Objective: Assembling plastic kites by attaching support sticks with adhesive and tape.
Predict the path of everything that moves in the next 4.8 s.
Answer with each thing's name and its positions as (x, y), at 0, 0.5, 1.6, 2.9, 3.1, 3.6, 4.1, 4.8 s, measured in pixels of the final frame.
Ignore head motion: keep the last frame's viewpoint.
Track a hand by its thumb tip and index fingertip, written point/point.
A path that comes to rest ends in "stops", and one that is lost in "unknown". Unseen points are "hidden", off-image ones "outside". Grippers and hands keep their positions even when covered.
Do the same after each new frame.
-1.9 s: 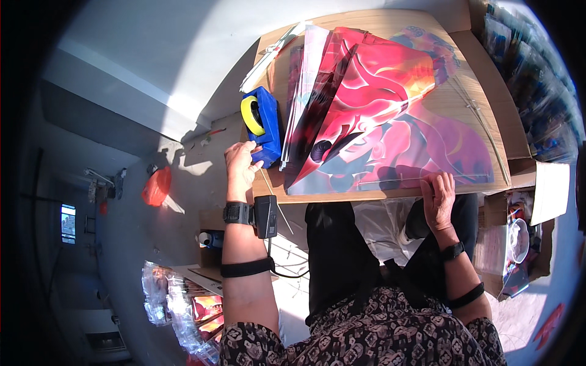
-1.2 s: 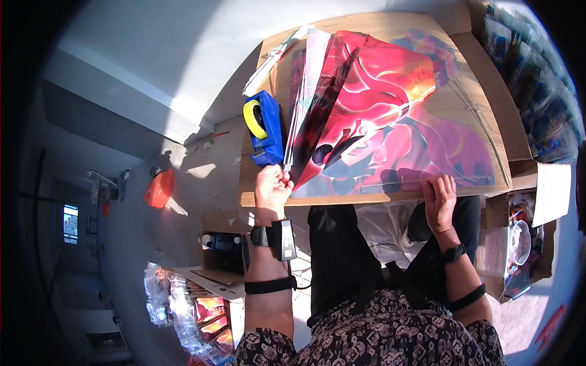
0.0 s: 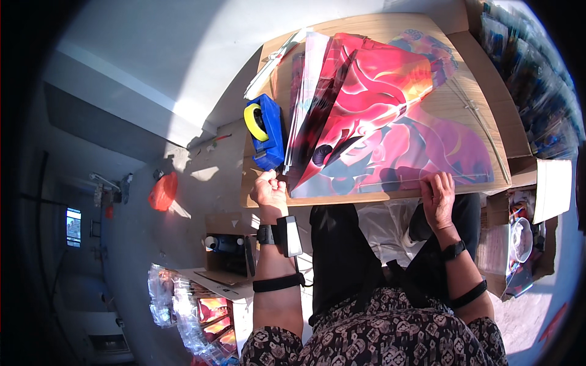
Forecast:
piece of clear tape: (268, 172) (375, 179) (395, 169) (386, 183) (385, 181) hidden hidden hidden
left hand: (270, 168)/(267, 175) (361, 177)/(351, 168) (401, 176)/(394, 168) (385, 180)/(388, 185) (386, 182)/(386, 183) (391, 196)/(387, 171) (385, 205)/(380, 174) (385, 204)/(378, 174)
right hand: (424, 183)/(427, 182) (424, 202)/(424, 178) (416, 205)/(417, 183) (402, 217)/(398, 189) (400, 215)/(396, 188) (405, 212)/(403, 181) (421, 202)/(429, 177) (479, 162)/(481, 160)

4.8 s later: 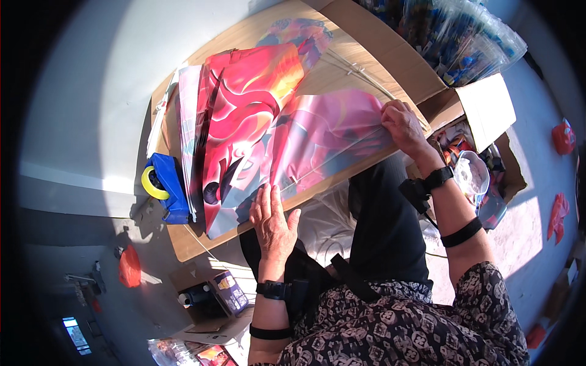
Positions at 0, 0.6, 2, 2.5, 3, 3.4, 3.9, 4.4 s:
pink printed plastic kite sheet: (307, 142) (293, 126) (241, 116) stops
thin kite support stick: hidden hidden (313, 143) (331, 166) (330, 167) stops
left hand: (297, 210)/(276, 186) (256, 173)/(251, 173) (259, 195)/(253, 181) (308, 211)/(286, 184) (309, 213)/(286, 189) stops
right hand: (385, 123)/(386, 120) (400, 98)/(403, 98) (375, 133)/(378, 128) (357, 157)/(354, 152) (351, 160)/(349, 153) (349, 159)/(347, 152) (350, 158)/(348, 150) (326, 170)/(327, 164)

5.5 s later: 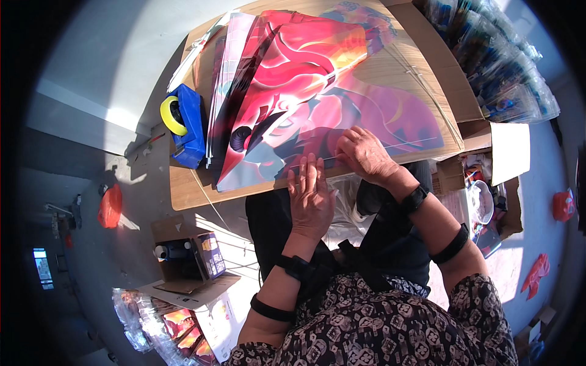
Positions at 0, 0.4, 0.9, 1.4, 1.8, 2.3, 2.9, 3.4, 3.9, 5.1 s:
thin bamboo stick: (209, 200) (209, 200) (209, 200) (209, 200) (209, 200) (209, 200) (224, 197) (227, 218) (230, 222) (230, 226)
left hand: (332, 193)/(320, 159) (333, 191)/(319, 160) (333, 191)/(317, 160) (342, 192)/(315, 160) (342, 192)/(315, 160) (232, 207)/(206, 193) (230, 201)/(233, 209) (257, 248)/(259, 255) (263, 266)/(262, 270) (233, 251)/(235, 256)
right hand: (340, 158)/(342, 150) (345, 157)/(349, 150) (348, 159)/(351, 151) (348, 158)/(351, 151) (347, 158)/(351, 152) (352, 167)/(360, 161) (264, 225)/(269, 220) (245, 237)/(249, 237) (252, 250)/(257, 253) (247, 243)/(250, 246)

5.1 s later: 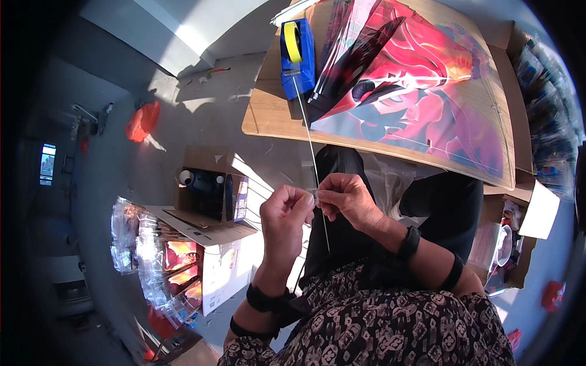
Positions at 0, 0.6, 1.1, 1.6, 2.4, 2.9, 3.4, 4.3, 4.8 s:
thin kite support stick: (449, 153) (449, 153) (449, 153) (449, 153) (449, 153) (449, 153) (449, 153) (439, 155) (437, 155)
thin bamboo stick: (315, 167) (289, 145) (289, 135) stops
piece of clear tape: (311, 194) hidden hidden hidden hidden (335, 198) (375, 158) (377, 137) (377, 137)
piece of clear tape: hidden hidden hidden (291, 79) (286, 96) (481, 155) (493, 175) (488, 170) (488, 168)
left hand: (309, 195)/(307, 201) (303, 260)/(299, 261) (300, 261)/(297, 260) (298, 262)/(296, 259) (288, 260)/(286, 257) (327, 201)/(322, 202) (371, 154)/(369, 155) (375, 132)/(376, 133) (372, 132)/(371, 131)
right hand: (318, 193)/(320, 198) (299, 165)/(303, 163) (291, 119)/(291, 128) (296, 82)/(296, 85) (291, 94)/(296, 97) (484, 157)/(490, 162) (494, 176)/(493, 179) (493, 169)/(494, 176) (492, 169)/(493, 176)

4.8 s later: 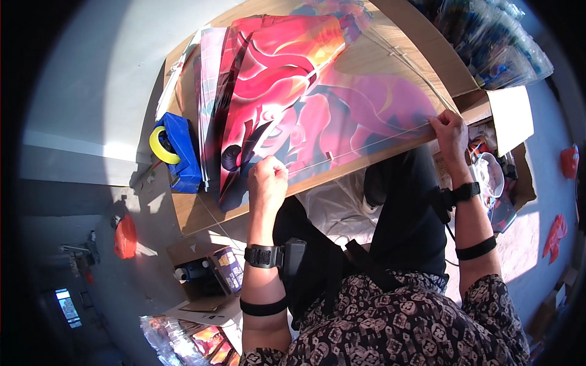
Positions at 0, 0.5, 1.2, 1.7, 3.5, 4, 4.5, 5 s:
left hand: (281, 170)/(280, 170) (281, 171)/(281, 171) (284, 176)/(273, 177) (322, 190)/(297, 160) (172, 183)/(171, 186) (183, 187)/(187, 188) (191, 185)/(193, 186) (176, 173)/(169, 172)
right hand: (432, 119)/(438, 124) (432, 119)/(438, 124) (433, 119)/(443, 124) (412, 147)/(423, 111) (356, 171)/(363, 168) (356, 168)/(362, 166) (356, 166)/(362, 164) unknown

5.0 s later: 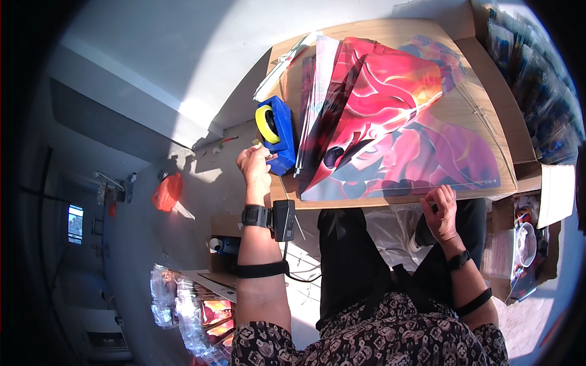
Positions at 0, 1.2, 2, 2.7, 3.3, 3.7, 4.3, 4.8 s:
piece of clear tape: (272, 156) (361, 186) (412, 182) (403, 184) (401, 185) (400, 184) (395, 184) hidden
left hand: (267, 151)/(260, 148) (347, 178)/(336, 172) (411, 182)/(402, 176) (401, 183)/(395, 169) (395, 185)/(400, 189) (397, 183)/(399, 189) (396, 197)/(393, 181) (406, 210)/(400, 178)

